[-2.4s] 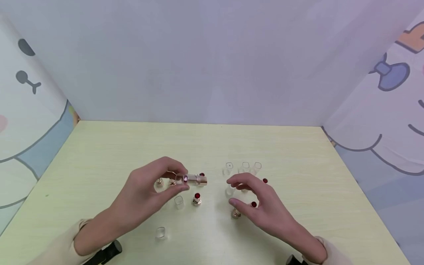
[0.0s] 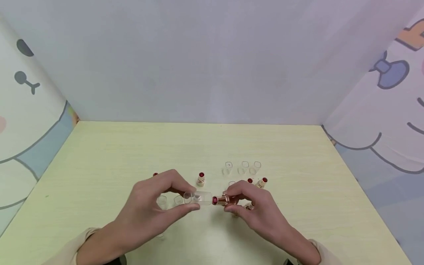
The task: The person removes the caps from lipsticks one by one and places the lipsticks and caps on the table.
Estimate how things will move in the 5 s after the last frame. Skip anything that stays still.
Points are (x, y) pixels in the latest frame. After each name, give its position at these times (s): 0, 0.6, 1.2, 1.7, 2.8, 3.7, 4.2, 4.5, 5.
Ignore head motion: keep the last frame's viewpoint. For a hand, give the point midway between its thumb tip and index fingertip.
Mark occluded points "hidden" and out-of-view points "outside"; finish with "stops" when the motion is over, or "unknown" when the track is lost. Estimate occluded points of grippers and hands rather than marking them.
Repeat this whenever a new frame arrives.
gold lipstick with red tip: (223, 200) (227, 196) (227, 196) (227, 197) (242, 192) (264, 186) (270, 189) (268, 193) (265, 202)
clear plastic lipstick cap: (198, 197) (197, 210) (196, 222) (191, 224) stops
left hand: (196, 208) (194, 219) (198, 230) (195, 231) (195, 229) (193, 228) (189, 224) (184, 220) (172, 214)
right hand: (223, 210) (227, 204) (227, 204) (227, 204) (240, 199) (261, 193) (267, 194) (266, 198) (263, 209)

